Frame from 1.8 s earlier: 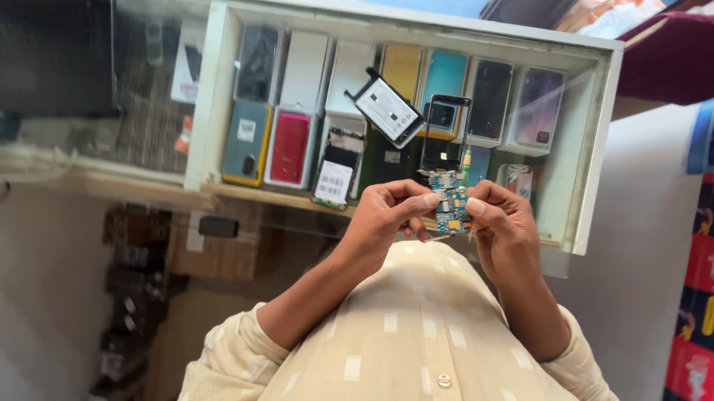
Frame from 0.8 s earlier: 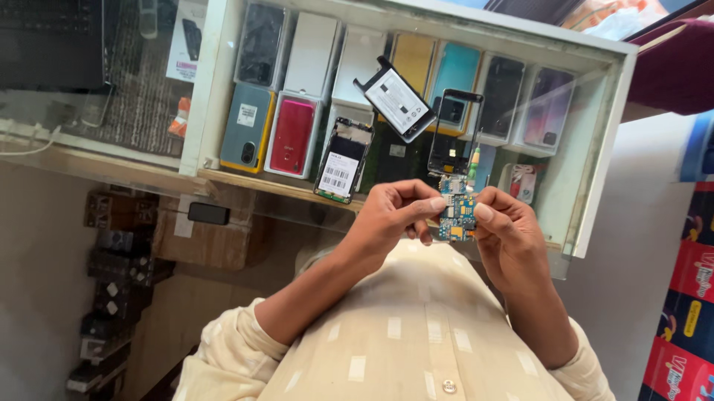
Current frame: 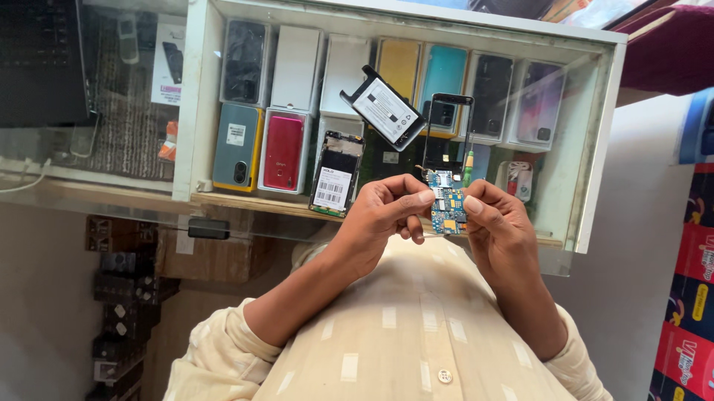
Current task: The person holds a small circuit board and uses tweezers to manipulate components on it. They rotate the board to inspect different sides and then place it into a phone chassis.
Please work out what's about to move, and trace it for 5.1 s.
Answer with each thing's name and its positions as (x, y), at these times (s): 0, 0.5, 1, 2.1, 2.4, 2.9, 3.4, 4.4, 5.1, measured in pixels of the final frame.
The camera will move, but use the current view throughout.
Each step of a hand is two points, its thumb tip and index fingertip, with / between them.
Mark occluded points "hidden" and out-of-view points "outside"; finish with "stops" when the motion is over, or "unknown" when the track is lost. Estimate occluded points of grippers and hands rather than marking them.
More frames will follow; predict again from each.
small blue circuit board: (447, 203) (447, 203) (444, 201) (443, 211) (441, 211) (443, 208) (443, 211) (434, 208) (428, 214)
small piece of yellow tape: hidden hidden hidden (451, 205) (450, 205) (451, 200) (455, 207) (442, 201) (435, 209)
left hand: (427, 195)/(428, 203) (429, 204)/(432, 206) (422, 197)/(431, 203) (419, 198)/(433, 195) (418, 196)/(433, 195) (420, 195)/(436, 196) (419, 192)/(436, 194) (415, 193)/(427, 186) (412, 197)/(430, 193)
right hand: (475, 200)/(466, 207) (478, 200)/(468, 203) (473, 187)/(472, 188) (524, 194)/(479, 179) (499, 197)/(470, 187) (474, 207)/(485, 174) (461, 216)/(472, 213) (461, 217)/(475, 213) (479, 211)/(489, 197)

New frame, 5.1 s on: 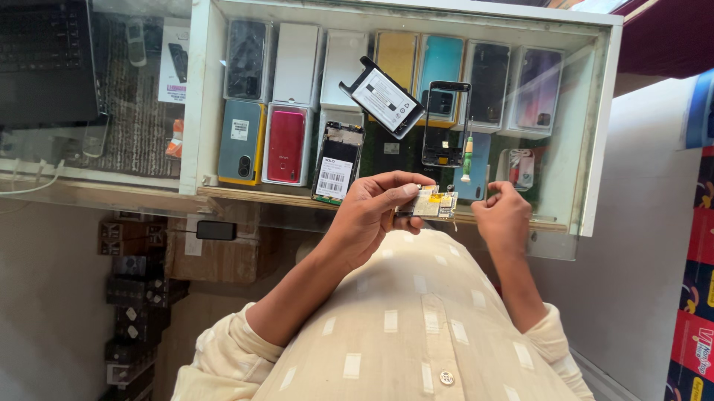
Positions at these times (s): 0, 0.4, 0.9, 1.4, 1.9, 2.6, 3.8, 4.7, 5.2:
small blue circuit board: (428, 203) (430, 211) (433, 226) (438, 238) (440, 242) (443, 242) (446, 240) (458, 252) (448, 230)
metal tweezers: (488, 186) (522, 177) (582, 198) (559, 259) (568, 265) (561, 288) (555, 283) (569, 278) (577, 266)
small piece of yellow tape: (435, 198) (436, 205) (436, 223) (443, 233) (445, 238) (449, 237) (450, 236) (462, 246) (455, 227)
left hand: (411, 186)/(429, 183) (415, 190)/(433, 189) (427, 200)/(438, 203) (438, 205)/(448, 213) (441, 211)/(449, 220) (443, 211)/(452, 219) (446, 211)/(456, 223) (458, 223)/(466, 232) (440, 201)/(450, 201)
right hand: (482, 202)/(491, 188) (521, 178)/(517, 174) (559, 215)/(571, 201) (504, 252)/(546, 242) (508, 252)/(546, 244) (504, 264)/(543, 259) (502, 263)/(538, 258) (522, 259)/(564, 256) (522, 245)/(558, 243)

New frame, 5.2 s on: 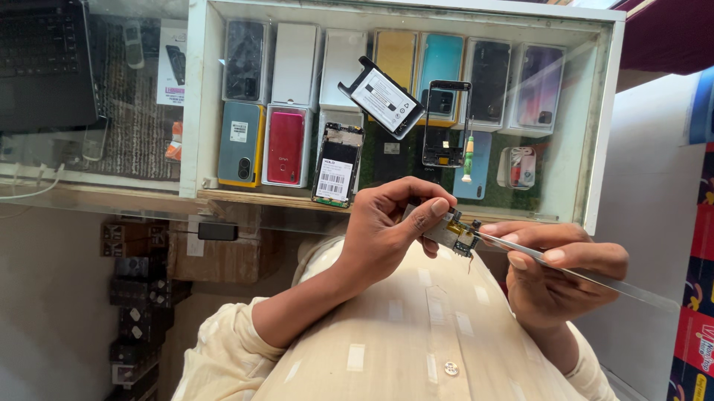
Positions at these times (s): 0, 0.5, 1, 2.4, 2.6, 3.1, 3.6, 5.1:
metal tweezers: (573, 271) (572, 263) (569, 251) (550, 239) (549, 238) (543, 236) (571, 251) (559, 270)
right hand: (522, 246)/(559, 244) (520, 242)/(558, 238) (517, 237)/(548, 232) (507, 234)/(537, 230) (505, 233)/(534, 230) (501, 233)/(529, 229) (519, 235)/(552, 232) (509, 248)/(546, 249)

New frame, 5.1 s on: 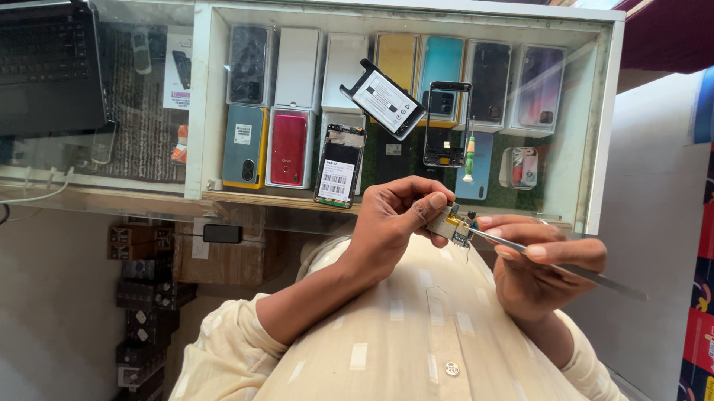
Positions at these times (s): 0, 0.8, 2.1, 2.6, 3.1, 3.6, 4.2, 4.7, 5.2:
small blue circuit board: (451, 225) (444, 220) (459, 206) (459, 199) (462, 206) (464, 203) (452, 198) stops
metal tweezers: (558, 264) (541, 241) (624, 241) (532, 233) (519, 252) (493, 271) (546, 235) (514, 185) (513, 176)
small piece of yellow tape: (453, 221) (445, 216) hidden (470, 196) (470, 196) (470, 197) (455, 189) stops
left hand: (440, 197)/(450, 198) (435, 193)/(443, 195) (443, 201)/(446, 182) (448, 214)/(448, 182) (452, 219)/(452, 190) (452, 214)/(453, 183) (433, 194)/(442, 176) stops
right hand: (508, 243)/(545, 244) (500, 229)/(530, 225) (624, 241)/(567, 236) (480, 210)/(502, 192) (480, 205)/(493, 208) (472, 211)/(488, 214) (516, 195)/(523, 196) (495, 177)/(500, 176) (498, 171)/(506, 175)

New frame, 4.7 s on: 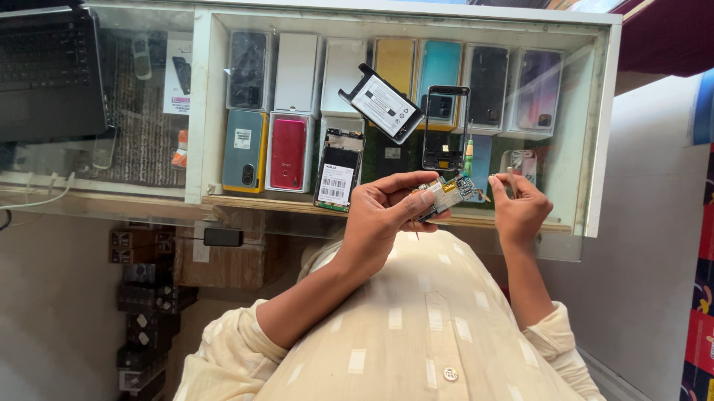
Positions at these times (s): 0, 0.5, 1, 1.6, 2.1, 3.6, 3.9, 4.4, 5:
small blue circuit board: (446, 196) (448, 200) (453, 209) (449, 214) (450, 214) (455, 210) (453, 208) (451, 203) (452, 211)
metal tweezers: (513, 185) (512, 176) (594, 207) (556, 245) (531, 260) (531, 251) (531, 247) (552, 259) (598, 213)
small piece of yellow tape: (450, 187) (451, 192) (459, 201) (457, 210) (457, 209) (461, 205) (459, 207) (468, 235) hidden
left hand: (428, 193)/(435, 175) (430, 198)/(437, 179) (438, 204)/(447, 185) (433, 205)/(444, 193) (434, 205)/(444, 192) (441, 210)/(449, 189) (442, 208)/(449, 186) (433, 201)/(442, 180) (434, 204)/(447, 188)
right hand: (494, 177)/(499, 176) (497, 171)/(505, 175) (639, 190)/(575, 199) (515, 240)/(524, 225) (491, 231)/(500, 227) (491, 224)/(500, 221) (485, 227)/(496, 224) (513, 248)/(520, 240) (567, 192)/(555, 191)

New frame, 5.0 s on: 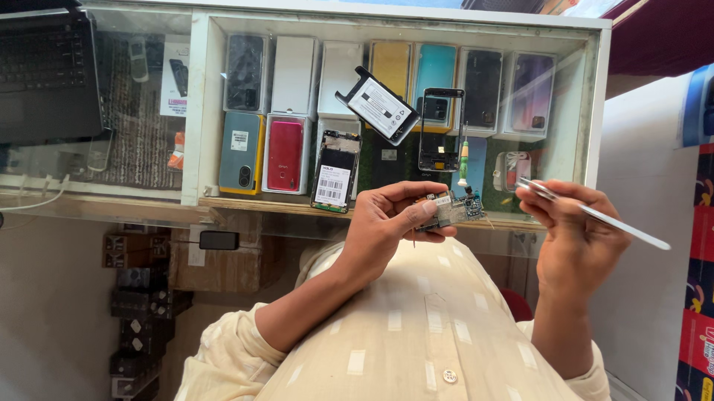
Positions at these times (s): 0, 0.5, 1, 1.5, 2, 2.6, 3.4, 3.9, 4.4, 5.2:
small blue circuit board: (450, 211) (452, 212) (452, 213) (450, 212) (451, 212) (453, 213) (450, 227) stops
metal tweezers: (594, 213) (613, 225) (577, 288) (550, 292) (553, 271) (549, 275) (556, 274) (548, 278) (547, 276) (546, 271)
left hand: (432, 204)/(444, 188) (432, 203)/(447, 189) (426, 200)/(448, 191) (426, 199)/(446, 190) (429, 200)/(446, 190) (431, 201)/(449, 191) (443, 213)/(457, 209) (442, 216)/(454, 210) (444, 222)/(450, 210) (448, 222)/(455, 214)
right hand: (563, 192)/(551, 190) (575, 202)/(572, 199) (536, 256)/(547, 248) (506, 245)/(520, 243) (498, 231)/(510, 226) (493, 233)/(505, 229) (500, 232)/(513, 231) (489, 236)/(502, 232) (486, 240)/(491, 235) (491, 232)/(495, 234)

